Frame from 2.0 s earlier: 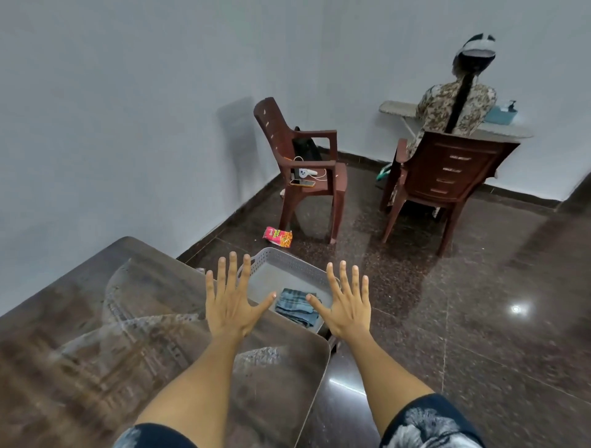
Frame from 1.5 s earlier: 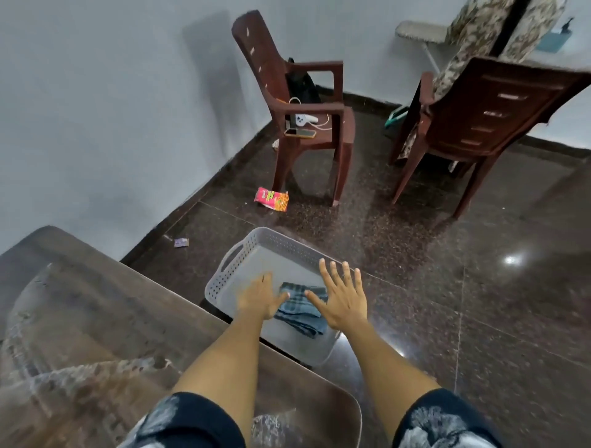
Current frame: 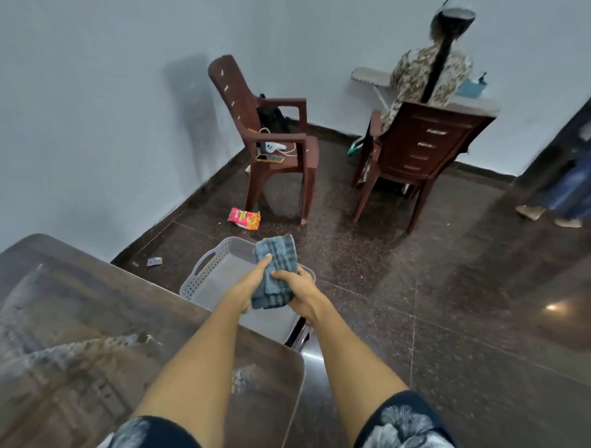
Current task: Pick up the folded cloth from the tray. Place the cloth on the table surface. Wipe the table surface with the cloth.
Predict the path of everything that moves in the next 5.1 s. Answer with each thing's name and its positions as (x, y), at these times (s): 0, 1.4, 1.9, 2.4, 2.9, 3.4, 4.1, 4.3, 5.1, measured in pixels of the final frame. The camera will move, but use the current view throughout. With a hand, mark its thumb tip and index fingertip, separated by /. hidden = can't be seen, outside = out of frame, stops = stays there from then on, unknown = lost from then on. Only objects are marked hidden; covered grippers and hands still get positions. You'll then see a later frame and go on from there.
folded blue checked cloth: (275, 272) outside hidden hidden hidden hidden hidden hidden hidden
left hand: (274, 257)/(281, 277) outside unknown
right hand: (268, 276)/(270, 268) outside unknown

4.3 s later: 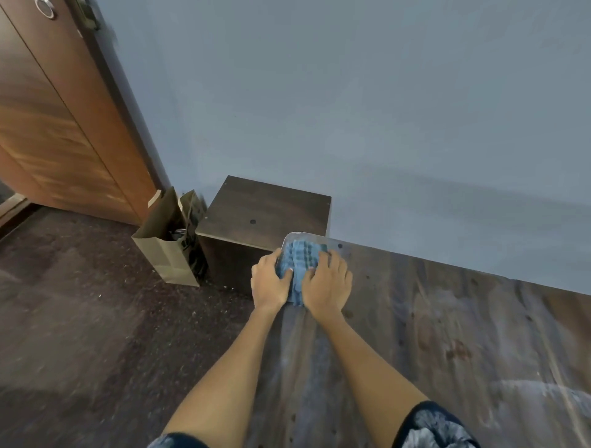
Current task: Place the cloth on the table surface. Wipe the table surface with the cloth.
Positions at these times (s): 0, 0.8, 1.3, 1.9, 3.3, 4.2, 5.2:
folded blue checked cloth: (301, 269) (304, 254) (319, 255) (304, 257) (317, 268) (297, 325) (303, 334)
left hand: (289, 267)/(279, 250) (279, 263)/(282, 264) (275, 265)/(270, 261) (275, 268)/(250, 256) (269, 285)/(262, 275) (260, 301)/(261, 295) (249, 310)/(250, 297)
right hand: (315, 264)/(325, 247) (298, 247)/(308, 229) (313, 247)/(325, 228) (293, 247)/(301, 227) (311, 262)/(313, 242) (290, 327)/(282, 303) (295, 339)/(287, 314)

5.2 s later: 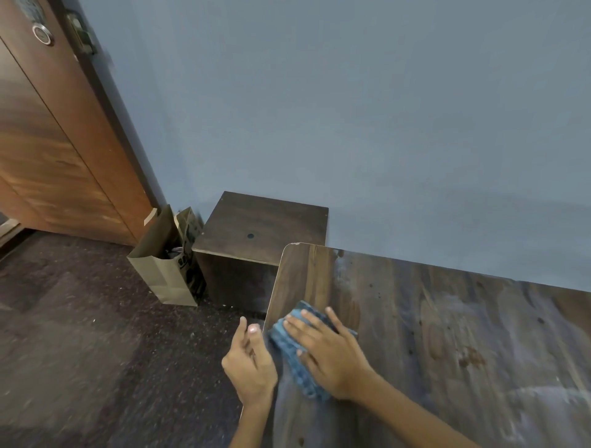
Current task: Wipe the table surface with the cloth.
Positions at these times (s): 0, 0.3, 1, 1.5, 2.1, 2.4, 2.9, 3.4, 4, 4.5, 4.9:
folded blue checked cloth: (307, 347) (297, 314) (310, 361) (298, 356) (308, 360) (278, 357) (291, 347) (293, 355) (281, 386) (281, 383) (318, 373)
left hand: (249, 322)/(250, 310) (247, 322)/(263, 323) (245, 324)/(262, 323) (241, 333)/(253, 322) (228, 344)/(246, 338) (229, 349)/(251, 348) (220, 364)/(229, 340) (216, 367)/(227, 343) (227, 381)/(246, 371) (236, 379)/(261, 394) (239, 397)/(257, 413)
right hand: (299, 352)/(288, 326) (282, 305)/(282, 280) (301, 356)/(293, 333) (293, 352)/(282, 321) (305, 354)/(295, 324) (267, 359)/(261, 325) (277, 342)/(274, 312) (276, 348)/(279, 315) (268, 392)/(262, 357) (266, 404)/(265, 370) (301, 379)/(309, 356)

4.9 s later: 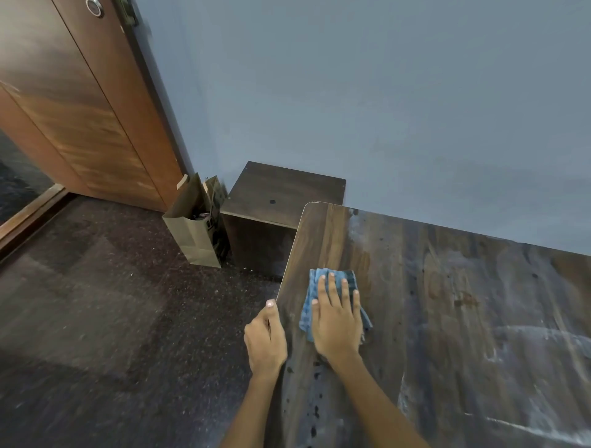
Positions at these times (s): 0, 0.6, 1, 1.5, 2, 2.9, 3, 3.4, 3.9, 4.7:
folded blue checked cloth: (331, 302) (359, 310) (298, 349) (290, 327) (355, 305) (302, 334) (282, 355) (344, 348) (323, 415) (331, 384)
left hand: (270, 302)/(283, 318) (267, 308)/(276, 322) (248, 319)/(273, 325) (243, 339)/(265, 337) (246, 339)/(265, 339) (239, 356)/(260, 355) (238, 355)/(266, 370) (235, 365)/(255, 365) (233, 374)/(255, 368) (226, 404)/(247, 393)
right hand: (318, 303)/(325, 290) (351, 306)/(352, 288) (282, 370)/(277, 343) (278, 343)/(276, 321) (342, 300)/(346, 276) (287, 334)/(287, 302) (271, 366)/(267, 336) (335, 350)/(330, 323) (317, 430)/(310, 389) (320, 389)/(316, 359)

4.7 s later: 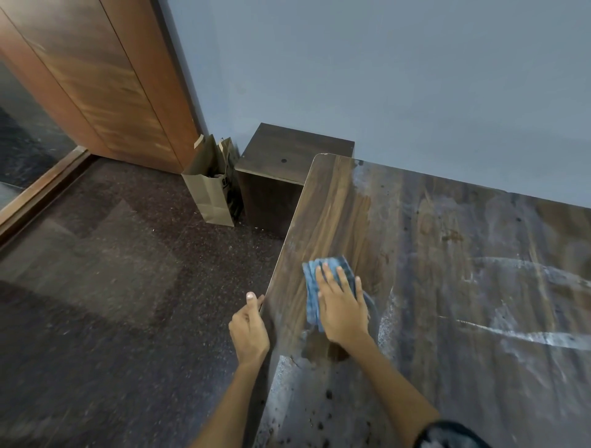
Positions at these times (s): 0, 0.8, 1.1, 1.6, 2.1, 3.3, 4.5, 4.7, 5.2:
folded blue checked cloth: (331, 291) (319, 288) (300, 354) (277, 354) (294, 335) (285, 389) (281, 405) outside (335, 440)
left hand: (250, 291)/(264, 294) (238, 307)/(258, 307) (230, 318)/(254, 318) (217, 366)/(245, 360) (214, 373)/(238, 366) (196, 388)/(236, 391) (199, 415)/(228, 410) (203, 418)/(231, 417) (290, 392)/(278, 373)
right hand: (323, 292)/(320, 274) (307, 288)/(306, 263) (296, 372)/(286, 341) (269, 362)/(257, 331) (281, 342)/(275, 305) (270, 396)/(271, 354) (264, 408)/(257, 368) outside outside/(301, 427)

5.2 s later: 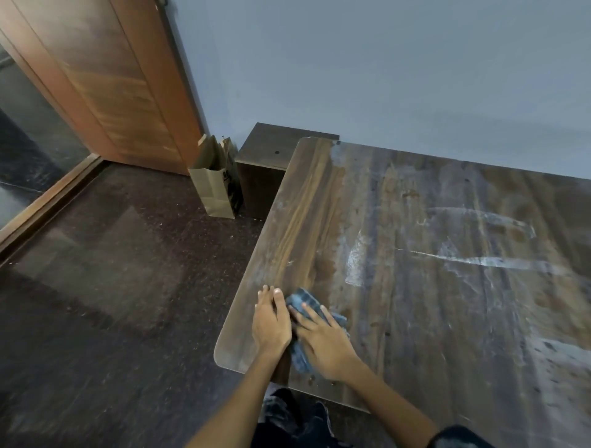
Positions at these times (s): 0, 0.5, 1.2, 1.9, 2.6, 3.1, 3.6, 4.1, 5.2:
folded blue checked cloth: (311, 328) (342, 251) (359, 174) (358, 159) (341, 151) (352, 156) (351, 160) (347, 154) (346, 204)
left hand: (275, 290)/(267, 286) (311, 251)/(304, 240) (329, 176)/(323, 167) (331, 182)/(325, 176) (331, 183)/(325, 179) (330, 181)/(325, 176) (333, 180)/(325, 172) (332, 184)/(320, 176) (326, 181)/(320, 169)
right hand: (303, 342)/(286, 324) (331, 263)/(331, 244) (351, 172)/(354, 157) (352, 157)/(352, 146) (333, 154)/(332, 137) (343, 160)/(343, 142) (342, 163)/(342, 146) (337, 157)/(338, 139) (335, 217)/(333, 200)

